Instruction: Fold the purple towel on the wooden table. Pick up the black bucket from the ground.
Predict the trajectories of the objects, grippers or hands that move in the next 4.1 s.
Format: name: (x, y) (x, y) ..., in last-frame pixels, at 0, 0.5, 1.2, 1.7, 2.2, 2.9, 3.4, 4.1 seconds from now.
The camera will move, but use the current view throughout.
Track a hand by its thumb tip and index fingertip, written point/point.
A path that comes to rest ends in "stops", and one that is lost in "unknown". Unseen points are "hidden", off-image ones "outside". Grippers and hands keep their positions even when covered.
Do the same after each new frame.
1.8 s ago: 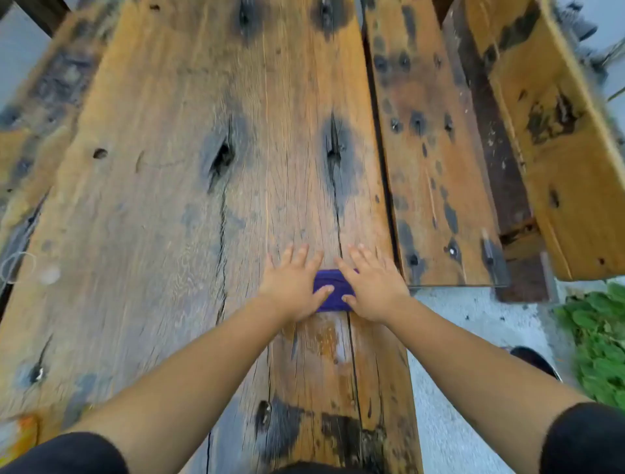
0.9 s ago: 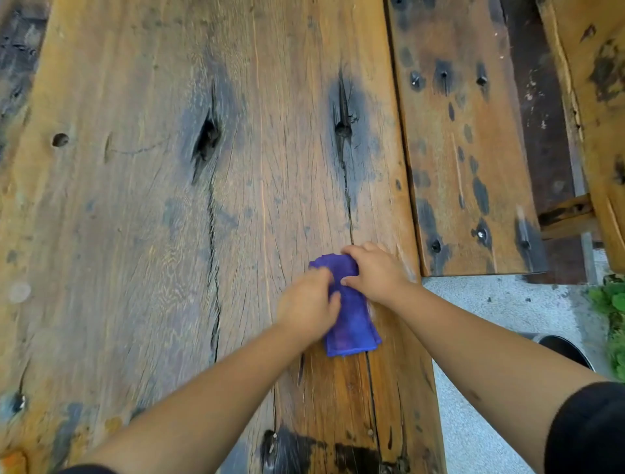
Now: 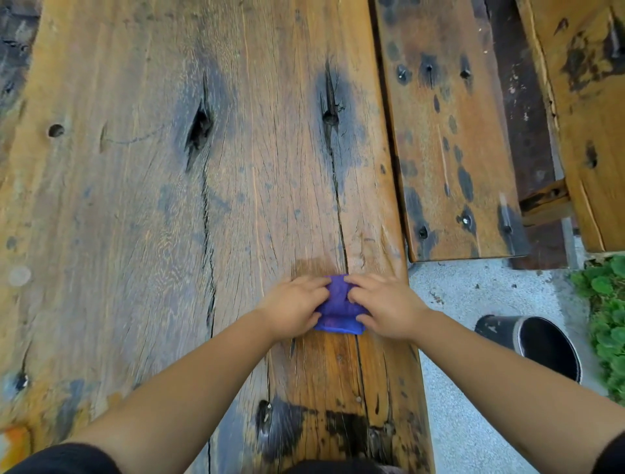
purple towel: (339, 305) (343, 305) (375, 346) outside outside outside (587, 420) (596, 414)
left hand: (320, 313)/(325, 296) (333, 302)/(331, 269) (362, 337)/(354, 324) outside outside outside (587, 415)/(592, 410) (547, 381)/(544, 376)
right hand: (360, 315)/(357, 304) (350, 302)/(352, 271) (381, 346)/(388, 315) outside outside outside (590, 420)/(591, 414) (597, 413)/(614, 420)

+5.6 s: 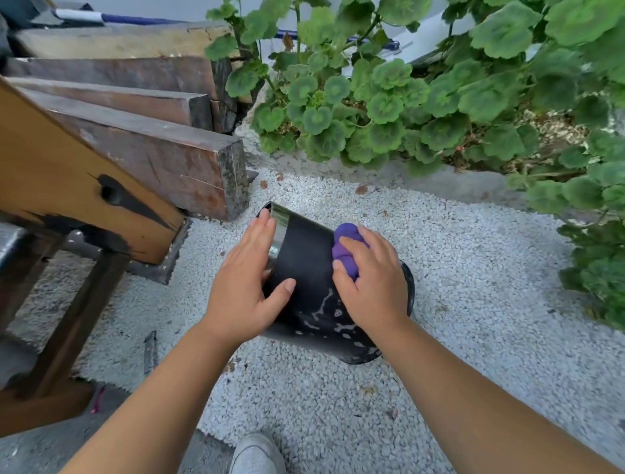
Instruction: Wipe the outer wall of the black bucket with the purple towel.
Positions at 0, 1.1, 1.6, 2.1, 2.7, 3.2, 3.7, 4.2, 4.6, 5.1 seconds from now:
purple towel: (347, 249) (315, 236) (389, 257) (379, 242) (290, 235) (343, 248) (354, 251) (312, 257) (372, 260) (322, 243)
left hand: (292, 274)/(271, 215) (304, 271)/(284, 212) (294, 268)/(274, 203) (306, 285)/(278, 220) (299, 260)/(274, 215) (294, 265)/(266, 218) (288, 281)/(276, 233) (299, 261)/(285, 223) (303, 251)/(285, 212) (293, 252)/(278, 216)
right hand: (339, 262)/(343, 243) (298, 244)/(310, 224) (382, 256)/(387, 243) (367, 236)/(370, 233) (279, 244)/(279, 219) (338, 260)/(339, 244) (345, 260)/(350, 241) (300, 266)/(304, 254) (365, 271)/(359, 264) (325, 225)/(320, 210)

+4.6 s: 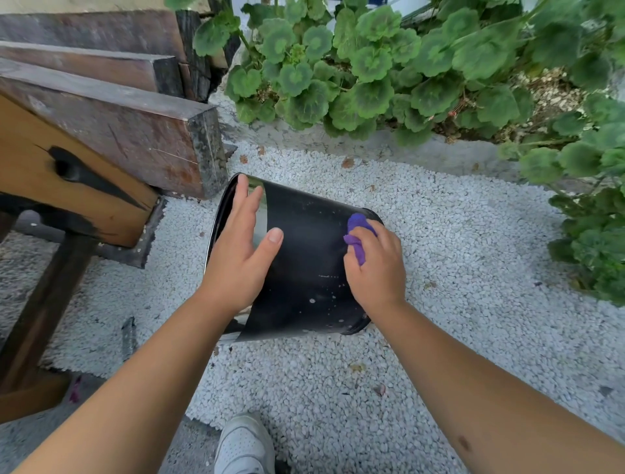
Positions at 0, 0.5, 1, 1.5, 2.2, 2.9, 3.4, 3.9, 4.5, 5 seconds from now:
purple towel: (358, 237) (303, 217) (295, 244) (336, 245) (285, 242) (339, 234) (288, 238) (350, 242) (275, 236) (352, 245)
black bucket with silver rim: (298, 260) (288, 267) (289, 262) (291, 261) (293, 261) (284, 265) (287, 248) stops
left hand: (282, 227)/(261, 184) (269, 228)/(254, 188) (272, 225)/(259, 190) (262, 223)/(252, 190) (268, 219)/(257, 188) (253, 301)/(226, 245) (251, 236)/(228, 199) (278, 275)/(256, 214) (275, 246)/(256, 204) (259, 278)/(236, 217)
right hand: (351, 249)/(346, 241) (305, 197)/(299, 180) (269, 256)/(283, 219) (326, 246)/(334, 214) (275, 262)/(278, 215) (333, 233)/(346, 205) (276, 249)/(289, 221) (339, 249)/(361, 222) (264, 252)/(270, 225) (343, 253)/(356, 232)

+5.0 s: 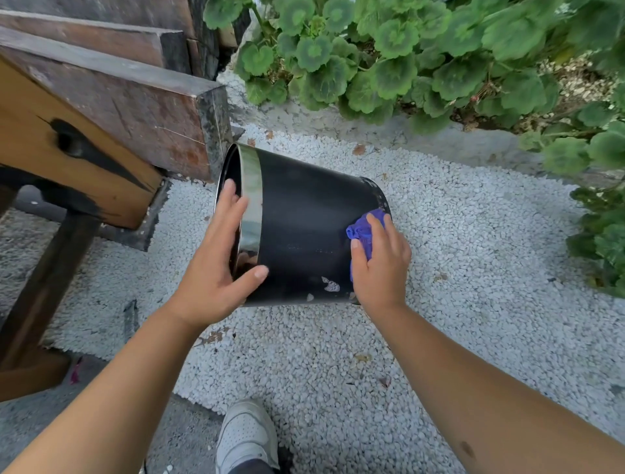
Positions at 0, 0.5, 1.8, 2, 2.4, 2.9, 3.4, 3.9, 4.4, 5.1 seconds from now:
purple towel: (364, 233) (368, 218) (371, 226) (317, 214) (327, 224) (367, 233) (372, 206) (375, 193) (282, 205) (348, 203)
black bucket with silver rim: (303, 228) (301, 243) (307, 239) (308, 236) (305, 235) (302, 244) (305, 249) (308, 246) (319, 247) (317, 246)
left hand: (271, 261)/(248, 196) (285, 256)/(239, 187) (281, 218)/(256, 177) (278, 205)/(254, 171) (254, 193)/(241, 170) (258, 256)/(249, 213) (263, 200)/(213, 160) (291, 225)/(257, 182) (288, 214)/(266, 185) (273, 194)/(262, 172)
right hand: (356, 240)/(369, 218) (359, 214)/(364, 200) (368, 228)/(372, 205) (316, 213)/(317, 179) (326, 240)/(331, 213) (358, 235)/(374, 214) (365, 202)/(363, 191) (371, 188)/(367, 178) (282, 215)/(286, 187) (345, 200)/(348, 167)

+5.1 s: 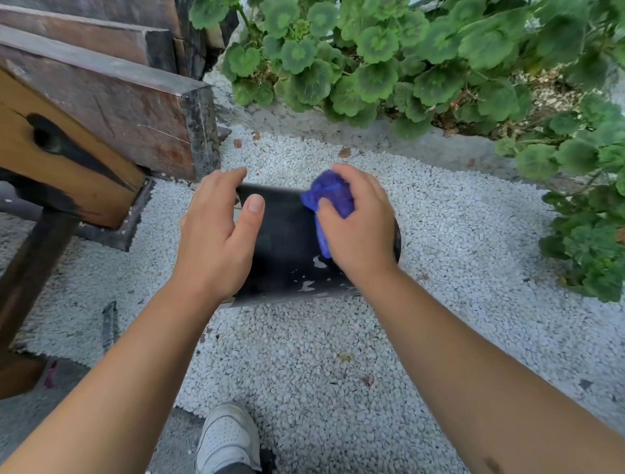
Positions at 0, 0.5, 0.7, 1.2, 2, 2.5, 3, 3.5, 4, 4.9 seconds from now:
purple towel: (329, 202) (301, 211) (326, 209) (338, 206) (310, 204) (266, 200) (346, 210) (357, 206) (291, 203) (353, 203)
black bucket with silver rim: (298, 244) (296, 238) (293, 235) (286, 233) (277, 230) (294, 226) (292, 220) (287, 215) (284, 206) (271, 216)
left hand: (253, 192)/(244, 170) (240, 178)/(236, 163) (230, 174)/(231, 165) (243, 208)/(222, 175) (239, 193)/(220, 170) (241, 180)/(233, 164) (246, 178)/(222, 144) (265, 212)/(248, 173) (259, 191)/(241, 151) (266, 232)/(215, 170)
right hand: (326, 199)/(329, 167) (291, 219)/(305, 197) (318, 218)/(330, 199) (333, 210)/(340, 185) (309, 181)/(311, 140) (250, 219)/(248, 185) (342, 213)/(341, 185) (354, 199)/(353, 168) (289, 208)/(289, 180) (346, 197)/(347, 162)

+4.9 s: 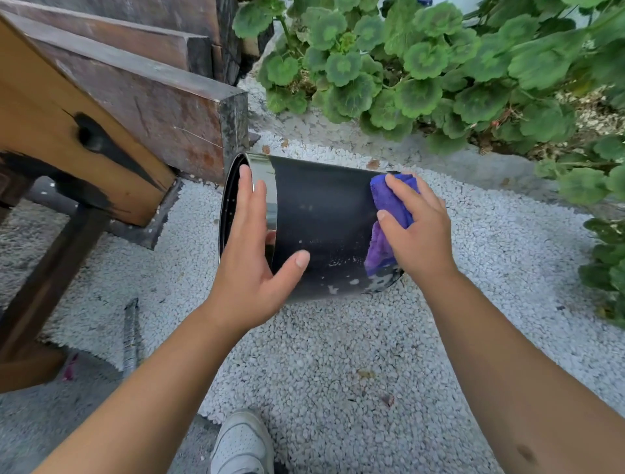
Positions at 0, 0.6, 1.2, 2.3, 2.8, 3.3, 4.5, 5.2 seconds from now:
purple towel: (390, 217) (304, 209) (356, 242) (322, 234) (361, 248) (348, 236) (363, 254) (350, 217)
black bucket with silver rim: (312, 227) (321, 249) (322, 251) (326, 236) (319, 237) (312, 243) (304, 246) (314, 260)
left hand: (308, 243)/(260, 177) (289, 222)/(265, 176) (308, 232)/(260, 176) (324, 244)/(284, 187) (305, 236)/(275, 184) (293, 249)/(265, 201) (272, 277)/(223, 222) (288, 219)/(261, 182)
right hand: (383, 210)/(386, 174) (304, 223)/(298, 180) (354, 239)/(356, 208) (310, 251)/(316, 219) (354, 250)/(362, 220) (343, 238)/(346, 202) (357, 244)/(367, 214) (345, 233)/(347, 191)

